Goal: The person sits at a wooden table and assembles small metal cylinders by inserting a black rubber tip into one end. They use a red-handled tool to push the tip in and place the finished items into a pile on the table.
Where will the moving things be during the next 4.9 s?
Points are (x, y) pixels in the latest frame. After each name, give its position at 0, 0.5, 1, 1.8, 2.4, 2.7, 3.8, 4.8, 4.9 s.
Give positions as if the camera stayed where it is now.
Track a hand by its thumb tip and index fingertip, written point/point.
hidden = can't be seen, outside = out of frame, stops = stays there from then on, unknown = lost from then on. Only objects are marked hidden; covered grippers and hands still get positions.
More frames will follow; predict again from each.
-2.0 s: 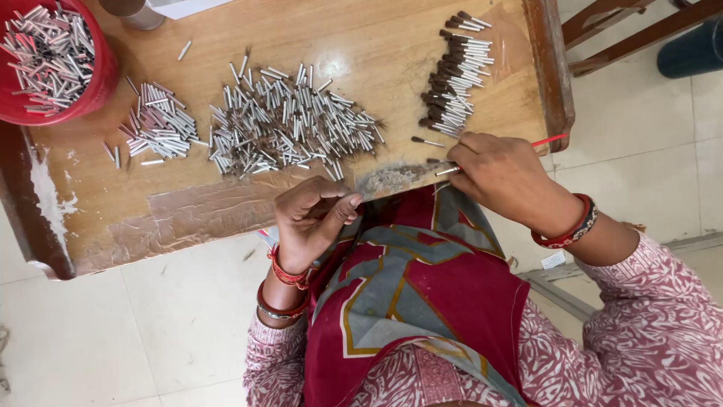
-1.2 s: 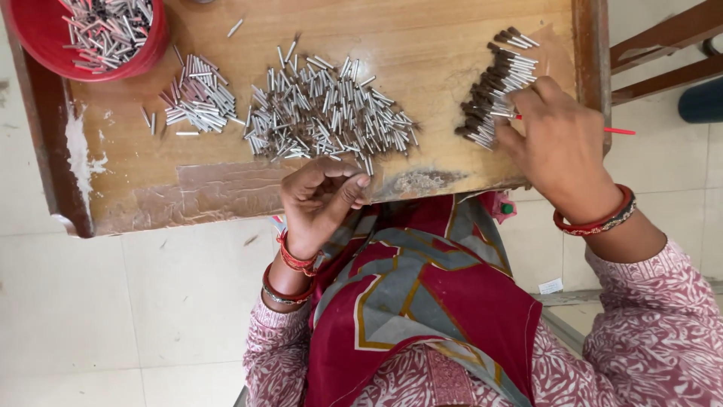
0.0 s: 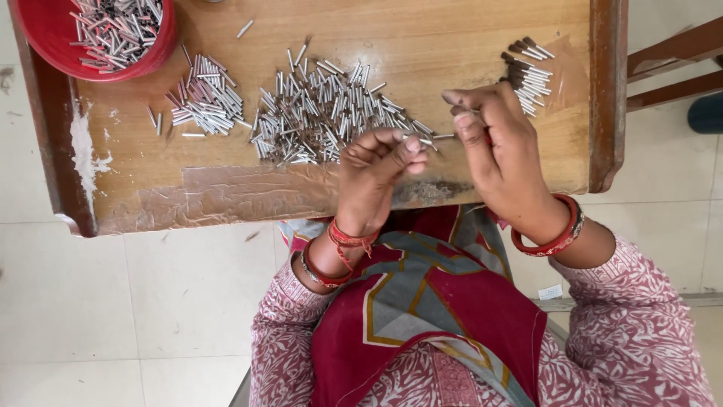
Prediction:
thin red-handled tool with metal tip: (479, 116) (483, 115) hidden hidden hidden hidden (483, 147) (501, 126) (499, 124)
small metal cylinder with dark tip: (420, 140) (437, 153) (433, 151) (425, 152) (427, 160) (418, 157) (439, 166) hidden hidden
left hand: (408, 144)/(409, 136) (427, 158)/(427, 148) (406, 141)/(410, 133) (401, 140)/(395, 132) (415, 154)/(405, 146) (406, 149)/(393, 142) (433, 177)/(437, 165) (433, 191)/(431, 173) (427, 172)/(418, 151)
right hand: (461, 113)/(454, 101) (482, 124)/(470, 111) (454, 161)/(448, 150) (439, 163)/(441, 150) (441, 169)/(445, 156) (431, 161)/(434, 157) (447, 162)/(454, 157) (456, 145)/(462, 134) (451, 147)/(461, 136)

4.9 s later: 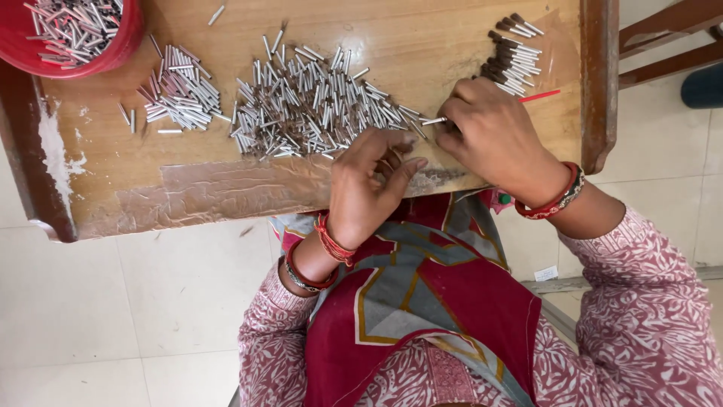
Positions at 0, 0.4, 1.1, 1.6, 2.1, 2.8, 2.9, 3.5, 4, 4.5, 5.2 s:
thin red-handled tool with metal tip: (491, 107) (469, 139) (481, 152) (502, 181) (524, 186) (543, 203) (543, 200) (543, 179) (542, 157) hidden hidden
small metal cylinder with dark tip: hidden (419, 144) (413, 149) (431, 155) (465, 165) (481, 175) (479, 176) (469, 169) (482, 190) (451, 171) (452, 171)
left hand: (417, 162)/(407, 140) (413, 151)/(410, 142) (406, 151)/(404, 146) (422, 157)/(419, 151) (451, 163)/(448, 159) (471, 175)/(464, 170) (468, 174)/(461, 171) (457, 168)/(451, 163) (471, 192)/(465, 188) (423, 152)/(424, 145) (437, 170)/(429, 168)
right hand: (442, 134)/(452, 122) (466, 107)/(436, 94) (451, 155)/(450, 142) (471, 187)/(477, 184) (488, 188)/(492, 183) (503, 191)/(511, 179) (497, 190)/(505, 184) (498, 196)/(505, 197) (586, 146)/(536, 137) (467, 179)/(462, 167) (465, 182)/(468, 172)

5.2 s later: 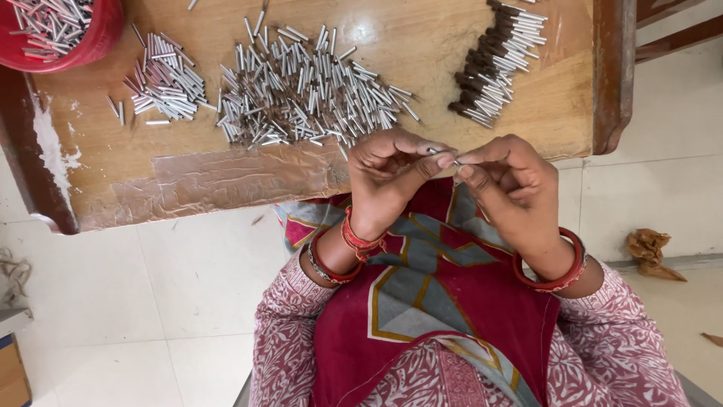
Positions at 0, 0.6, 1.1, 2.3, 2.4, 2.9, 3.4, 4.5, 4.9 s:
thin red-handled tool with metal tip: hidden hidden hidden (490, 146) (486, 150) (534, 96) (485, 118) (481, 133) (479, 140)
small metal cylinder with dark tip: (454, 162) (442, 157) (432, 169) (446, 156) (448, 153) hidden hidden hidden hidden
small metal cylinder with dark tip: hidden hidden hidden hidden hidden hidden (427, 143) (439, 162) (427, 142)
left hand: (439, 161)/(430, 158) (425, 150)/(418, 141) (408, 141)/(400, 127) (439, 169)/(438, 148) (437, 169)/(423, 143) (463, 236)/(465, 208) (409, 144)/(393, 112) (422, 162)/(412, 152) (422, 158)/(420, 144)
right hand: (469, 173)/(471, 162) (457, 171)/(460, 161) (448, 179)/(453, 170) (454, 157)/(459, 148) (450, 165)/(457, 160) (482, 106)/(494, 85) (426, 147)/(438, 134) (454, 169)/(453, 157) (447, 150)/(445, 130)

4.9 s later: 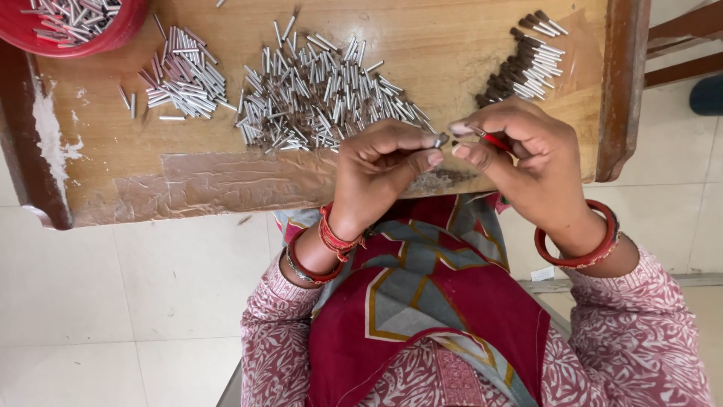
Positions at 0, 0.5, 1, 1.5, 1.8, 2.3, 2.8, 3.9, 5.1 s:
thin red-handled tool with metal tip: (497, 142) (503, 139) (516, 150) (492, 134) hidden hidden hidden (520, 137) hidden
small metal cylinder with dark tip: (441, 141) (451, 151) (470, 145) hidden hidden hidden hidden hidden hidden
small metal cylinder with dark tip: hidden hidden hidden (438, 138) (460, 163) (450, 149) (467, 144) (473, 144) hidden
left hand: (434, 157)/(434, 143) (445, 164)/(445, 154) (440, 210)/(454, 203) (429, 147)/(416, 111) (448, 170)/(447, 156) (426, 145)/(428, 133) (421, 147)/(419, 129) (461, 212)/(462, 193) (420, 144)/(421, 130)
right hand: (463, 151)/(464, 130) (462, 148)/(468, 142) (491, 152)/(508, 144) (444, 149)/(457, 137) (485, 115)/(451, 98) (473, 160)/(464, 148) (478, 157)/(472, 143) (489, 145)/(505, 125) (481, 154)/(475, 139)

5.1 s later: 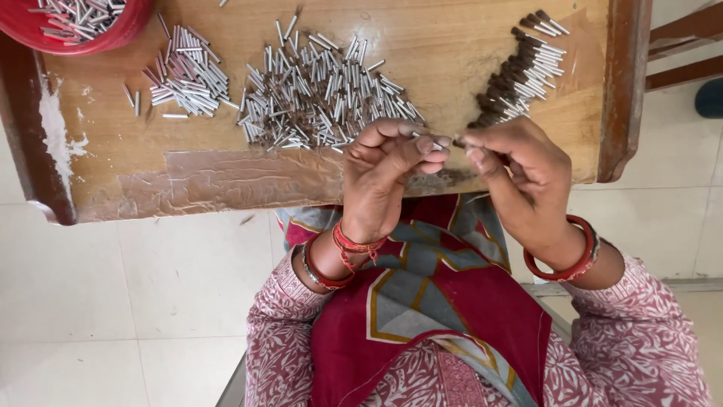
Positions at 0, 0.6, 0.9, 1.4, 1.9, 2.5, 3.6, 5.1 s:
thin red-handled tool with metal tip: hidden hidden hidden hidden hidden (506, 148) (476, 86) hidden
small metal cylinder with dark tip: (429, 141) (443, 159) (440, 154) (446, 163) (440, 171) (453, 157) (472, 148) hidden
left hand: (417, 144)/(417, 129) (423, 153)/(419, 138) (417, 142)/(415, 131) (433, 156)/(426, 155) (390, 115)/(391, 102) (446, 169)/(446, 159) (416, 139)/(411, 131) (419, 156)/(411, 138)
right hand: (478, 153)/(472, 138) (460, 170)/(459, 158) (459, 166)/(459, 154) (459, 171)/(464, 159) (451, 180)/(454, 178) (464, 159)/(469, 152) (423, 91)/(429, 81) (455, 160)/(457, 151)

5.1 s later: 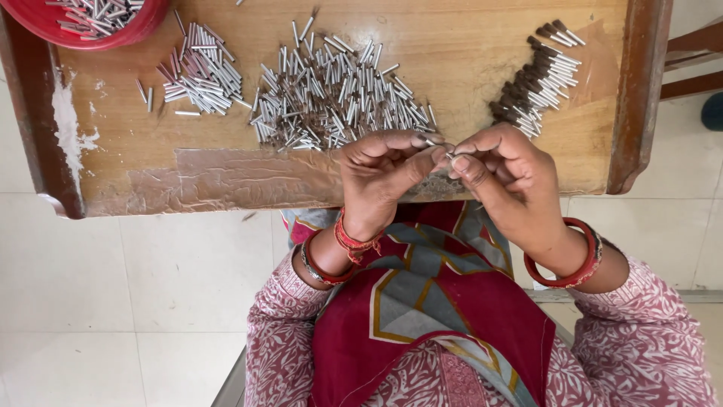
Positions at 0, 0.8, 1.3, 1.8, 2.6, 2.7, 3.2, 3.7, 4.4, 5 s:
thin red-handled tool with metal tip: hidden (511, 141) (523, 138) (490, 114) hidden hidden hidden (510, 152) (509, 161) (487, 111)
small metal cylinder with dark tip: (450, 156) (459, 152) (480, 152) hidden hidden hidden hidden hidden hidden hidden
small metal cylinder with dark tip: hidden hidden hidden hidden (461, 172) (442, 154) (460, 162) (462, 153) (480, 177) hidden
left hand: (428, 160)/(421, 142) (453, 170)/(453, 154) (452, 208)/(467, 192) (419, 143)/(412, 136) (451, 177)/(451, 164) (429, 155)/(429, 145) (443, 162)/(440, 151) (450, 170)/(453, 155) (451, 208)/(475, 193) (416, 146)/(412, 137)
right hand: (462, 165)/(465, 156) (469, 151)/(479, 144) (493, 150)/(515, 141) (443, 120)/(457, 111) (505, 129)/(473, 100) (489, 156)/(479, 138) (473, 173)/(475, 161) (470, 159)/(474, 146) (483, 167)/(494, 168) (440, 116)/(452, 112)

